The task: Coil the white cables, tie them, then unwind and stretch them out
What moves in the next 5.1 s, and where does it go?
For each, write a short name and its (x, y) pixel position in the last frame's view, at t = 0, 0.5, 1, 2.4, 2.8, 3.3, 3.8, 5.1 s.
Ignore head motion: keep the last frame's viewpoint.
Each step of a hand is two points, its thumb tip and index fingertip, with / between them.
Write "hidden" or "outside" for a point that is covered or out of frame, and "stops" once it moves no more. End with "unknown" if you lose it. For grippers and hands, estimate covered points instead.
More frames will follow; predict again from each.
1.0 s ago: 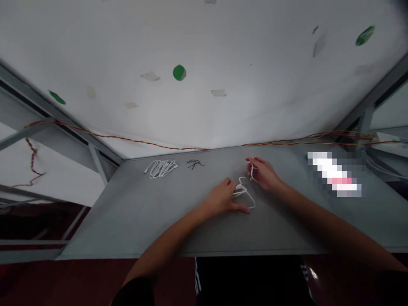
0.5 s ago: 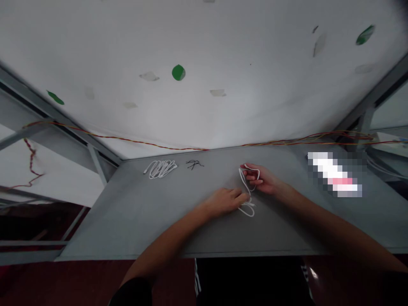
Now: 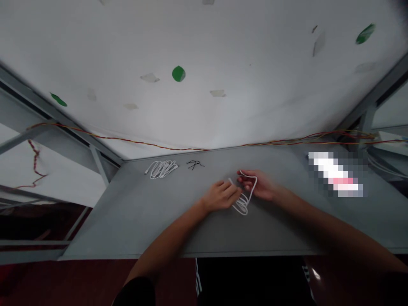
white cable: (244, 196) (209, 171) (226, 178) (249, 186) (253, 173) (253, 171) (240, 174) (237, 179)
black twist tie: hidden hidden hidden hidden hidden (186, 162) (229, 170) (235, 180)
left hand: (240, 196)/(240, 194) (215, 170)/(212, 171) (236, 185)/(234, 178) unknown

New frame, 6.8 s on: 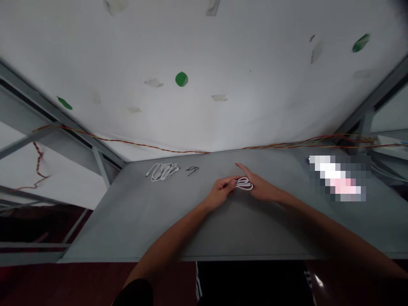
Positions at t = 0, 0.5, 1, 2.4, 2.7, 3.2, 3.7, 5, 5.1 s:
white cable: (243, 183) (231, 173) (238, 175) (228, 177) (231, 180) (233, 181) (236, 181) (235, 175) (235, 174)
left hand: (237, 181)/(243, 181) (229, 173)/(231, 179) (233, 181)/(237, 177) (232, 177)/(230, 179) (234, 180)/(233, 178) (236, 181)/(235, 179) (227, 176)/(229, 171) (235, 185)/(239, 183) (235, 185)/(238, 183)
right hand: (241, 188)/(234, 165) (238, 179)/(237, 169) (238, 182)/(231, 176) (235, 180)/(232, 179) (238, 182)/(233, 183) (239, 185)/(236, 188) (242, 179)/(238, 183) (238, 180)/(239, 183) (238, 179)/(236, 177)

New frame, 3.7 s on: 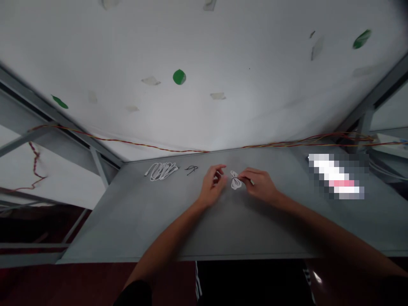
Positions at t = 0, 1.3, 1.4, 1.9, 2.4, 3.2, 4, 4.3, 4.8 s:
white cable: (235, 180) (233, 175) (232, 174) (236, 173) (265, 154) stops
white cable: (168, 170) (168, 170) (168, 170) (168, 170) (168, 170) (172, 165) (166, 157) (180, 167) (177, 168)
white cable: (157, 171) (157, 171) (157, 171) (157, 171) (157, 171) (157, 171) (160, 160) (156, 168) (167, 167)
left hand: (227, 176)/(228, 171) (234, 184)/(238, 182) (234, 185)/(237, 182) (233, 179)/(236, 183) (173, 172)/(174, 170) (173, 168)/(170, 166) (162, 156)/(161, 155) (175, 159)/(173, 159) (168, 169)/(166, 168)
right hand: (241, 178)/(237, 182) (237, 180)/(238, 183) (237, 178)/(235, 176) (243, 171)/(236, 173) (267, 156)/(273, 155) (265, 157)/(268, 152) (264, 157)/(266, 152) stops

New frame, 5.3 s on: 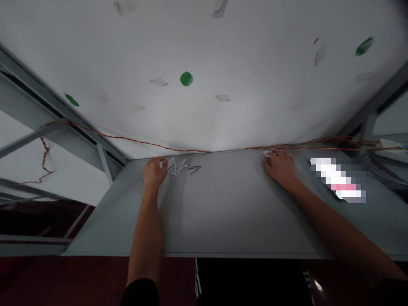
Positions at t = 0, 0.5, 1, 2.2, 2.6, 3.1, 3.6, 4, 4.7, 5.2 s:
white cable: (178, 167) (177, 162) (158, 158) (180, 162) (200, 173) (190, 173) (207, 182) (228, 187) (238, 192) (240, 193)
white cable: (165, 163) (156, 170) (164, 169) (154, 172) (154, 172) (167, 167) (160, 172) (159, 172) (147, 177) (150, 176)
left hand: (166, 162)/(164, 161) (176, 168)/(177, 160) (155, 157)/(144, 150) (182, 156)/(181, 154) (195, 163)/(195, 162) (173, 171)/(172, 168) (151, 173)/(149, 172) (148, 173)/(146, 172) (178, 172)/(177, 173) (216, 200)/(216, 193)
right hand: (265, 160)/(267, 154) (265, 160)/(266, 154) (265, 160)/(266, 153) (223, 179)/(221, 174) (209, 170)/(209, 170) (205, 181)/(205, 176) (236, 196)/(235, 198) (270, 193)/(271, 196) (259, 194)/(256, 188) (274, 201)/(275, 199)

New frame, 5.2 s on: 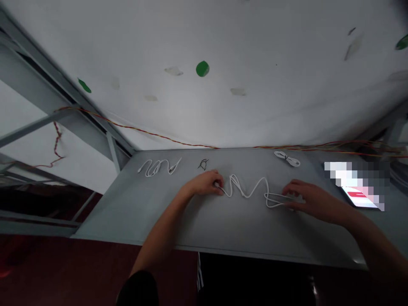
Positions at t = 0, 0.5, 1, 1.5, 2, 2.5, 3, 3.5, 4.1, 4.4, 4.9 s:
white cable: (247, 191) (243, 181) (243, 178) (241, 179) (242, 179) (242, 179) (256, 174) (255, 177) (255, 170) (260, 176) (247, 174)
left hand: (222, 196)/(221, 189) (222, 182)/(219, 180) (220, 165)/(217, 162) (222, 165)/(219, 163) (223, 165)/(220, 164) (223, 165)/(221, 165) (261, 187)/(260, 185) (259, 192)/(259, 193) (250, 173)/(249, 175) (255, 178)/(254, 172) (239, 177)/(242, 166)
right hand: (282, 202)/(283, 200) (270, 180)/(268, 182) (270, 165)/(273, 160) (270, 165)/(272, 162) (269, 166)/(270, 163) (264, 171)/(267, 166) (264, 172)/(261, 167) (260, 172)/(259, 166) (267, 167)/(268, 160) (264, 168)/(259, 169) (258, 178)/(249, 171)

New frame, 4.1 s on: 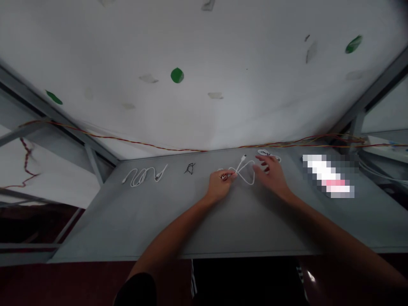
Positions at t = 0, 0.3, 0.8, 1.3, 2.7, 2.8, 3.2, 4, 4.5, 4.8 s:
white cable: (242, 171) (247, 176) (234, 176) (234, 174) (226, 181) (227, 177) (228, 177) (215, 185) (221, 184) (229, 177)
left hand: (237, 174)/(236, 176) (242, 178)/(241, 172) (227, 179)/(229, 168) (235, 187)/(240, 183) (148, 173)/(149, 175) (137, 177)/(138, 179) (130, 183)/(130, 185) (210, 165)/(210, 169) (212, 167)/(213, 168) (207, 167)/(210, 164)
right hand: (253, 167)/(254, 160) (249, 168)/(245, 170) (244, 178)/(236, 172) (240, 183)/(234, 181) (317, 160)/(320, 159) unknown

